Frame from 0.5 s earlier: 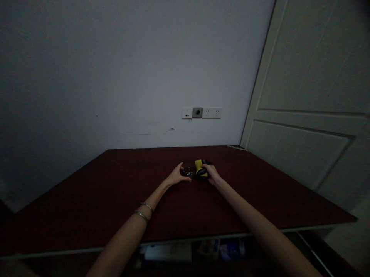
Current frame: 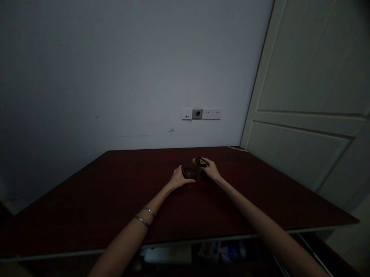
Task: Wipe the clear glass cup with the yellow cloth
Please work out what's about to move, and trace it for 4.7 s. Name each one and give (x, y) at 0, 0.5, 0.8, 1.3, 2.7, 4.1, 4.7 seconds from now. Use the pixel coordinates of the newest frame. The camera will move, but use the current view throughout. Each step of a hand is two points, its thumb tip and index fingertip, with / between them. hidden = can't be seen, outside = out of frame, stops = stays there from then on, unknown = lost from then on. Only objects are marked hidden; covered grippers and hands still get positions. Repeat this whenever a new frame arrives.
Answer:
yellow and black cloth: (199, 164) (190, 168) (189, 169) (186, 166) (189, 168) (198, 155) (204, 161)
left hand: (193, 182)/(183, 166) (193, 181)/(189, 172) (193, 181)/(189, 172) (193, 181)/(188, 173) (193, 181)/(187, 175) (194, 180)/(187, 174) (194, 180)/(187, 170)
right hand: (202, 167)/(199, 159) (193, 173)/(186, 166) (192, 172)/(186, 168) (191, 165)/(185, 162) (192, 171)/(191, 173) (200, 153)/(197, 155) (203, 158)/(204, 157)

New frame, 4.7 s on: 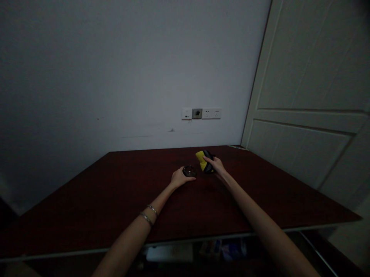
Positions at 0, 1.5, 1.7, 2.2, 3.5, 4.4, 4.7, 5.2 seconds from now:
clear glass cup: (190, 172) (185, 167) (184, 165) (188, 165) (182, 171) (183, 171) (182, 169) (181, 168)
yellow and black cloth: (205, 161) (188, 165) (187, 165) (203, 163) (187, 164) (192, 162) (185, 165) (189, 176)
left hand: (195, 179)/(188, 169) (187, 172)/(184, 158) (186, 170)/(183, 157) (195, 174)/(185, 158) (179, 159)/(188, 166) (183, 161)/(190, 168) (180, 159)/(186, 164) (176, 159)/(182, 162)
right hand: (204, 157)/(204, 157) (190, 174)/(186, 168) (189, 172)/(186, 171) (205, 163)/(205, 160) (195, 175)/(185, 174) (191, 174)/(185, 172) (188, 173)/(186, 171) (186, 168)/(185, 170)

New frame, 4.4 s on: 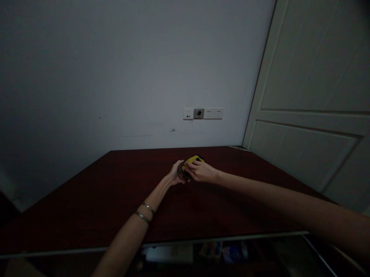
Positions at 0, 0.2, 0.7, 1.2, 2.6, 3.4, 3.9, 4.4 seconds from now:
yellow and black cloth: (193, 162) (186, 165) (190, 176) (201, 155) (194, 181) (192, 153) (185, 168) (189, 167)
left hand: (183, 161)/(191, 168) (181, 158)/(187, 163) (177, 158)/(182, 161) (180, 159)/(191, 165) (177, 158)/(180, 161) (174, 157)/(184, 160) (186, 164)/(193, 172) (183, 161)/(191, 166)
right hand: (191, 174)/(186, 171) (189, 173)/(186, 171) (186, 168)/(186, 169) (199, 154)/(196, 155) (184, 170)/(183, 169) (194, 152)/(190, 153) (190, 180)/(185, 178) (191, 176)/(189, 172)

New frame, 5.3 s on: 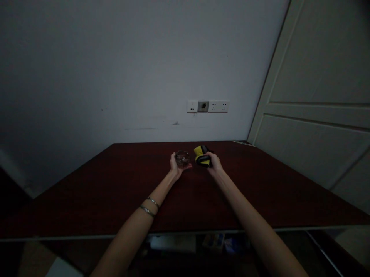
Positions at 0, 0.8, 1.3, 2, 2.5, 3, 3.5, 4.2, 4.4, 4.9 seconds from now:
clear glass cup: (183, 159) (186, 159) (189, 160) (189, 160) (186, 159) (185, 159) (191, 160) (188, 162) (189, 165) (188, 161)
yellow and black cloth: hidden (199, 161) (200, 158) (194, 153) (197, 157) (194, 160) (200, 150) (191, 160) (190, 163) (200, 167)
left hand: (175, 153)/(185, 155) (191, 163)/(189, 156) (196, 168)/(188, 155) (196, 167)/(187, 153) (194, 166)/(185, 154) (192, 167)/(184, 154) (197, 169)/(188, 155) (195, 169)/(190, 157) (196, 172)/(189, 156) (194, 168)/(187, 155)

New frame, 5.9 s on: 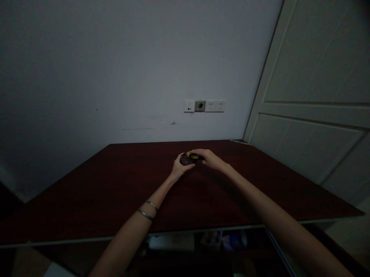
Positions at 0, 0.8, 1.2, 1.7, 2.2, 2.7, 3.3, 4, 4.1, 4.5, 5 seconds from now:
yellow and black cloth: (195, 157) (199, 160) (198, 153) (199, 152) (205, 154) (205, 161) (193, 153) (194, 146) (191, 148) (185, 152) (181, 157)
right hand: (203, 160)/(188, 154) (200, 160)/(191, 156) (204, 154)/(192, 151) (205, 153)/(193, 150) (211, 155)/(198, 152) (205, 162)/(193, 157) (198, 155)/(184, 149) (196, 150)/(187, 140) (196, 150)/(187, 141) (190, 154)/(181, 147) (190, 161)/(176, 154)

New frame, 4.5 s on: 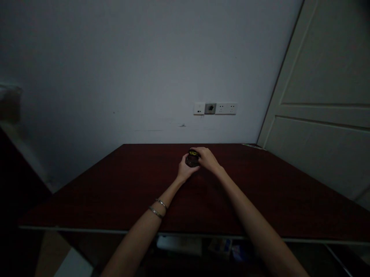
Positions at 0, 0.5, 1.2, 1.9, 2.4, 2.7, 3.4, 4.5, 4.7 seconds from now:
yellow and black cloth: (194, 155) (191, 160) (201, 157) (203, 160) (198, 164) (191, 163) (195, 158) (203, 162) (202, 163)
right hand: (200, 157)/(190, 149) (200, 163)/(186, 156) (207, 160)/(195, 153) (210, 167)/(198, 155) (202, 168)/(193, 160) (195, 167)/(186, 157) (204, 162)/(188, 156) (212, 169)/(198, 158) (211, 168)/(197, 158)

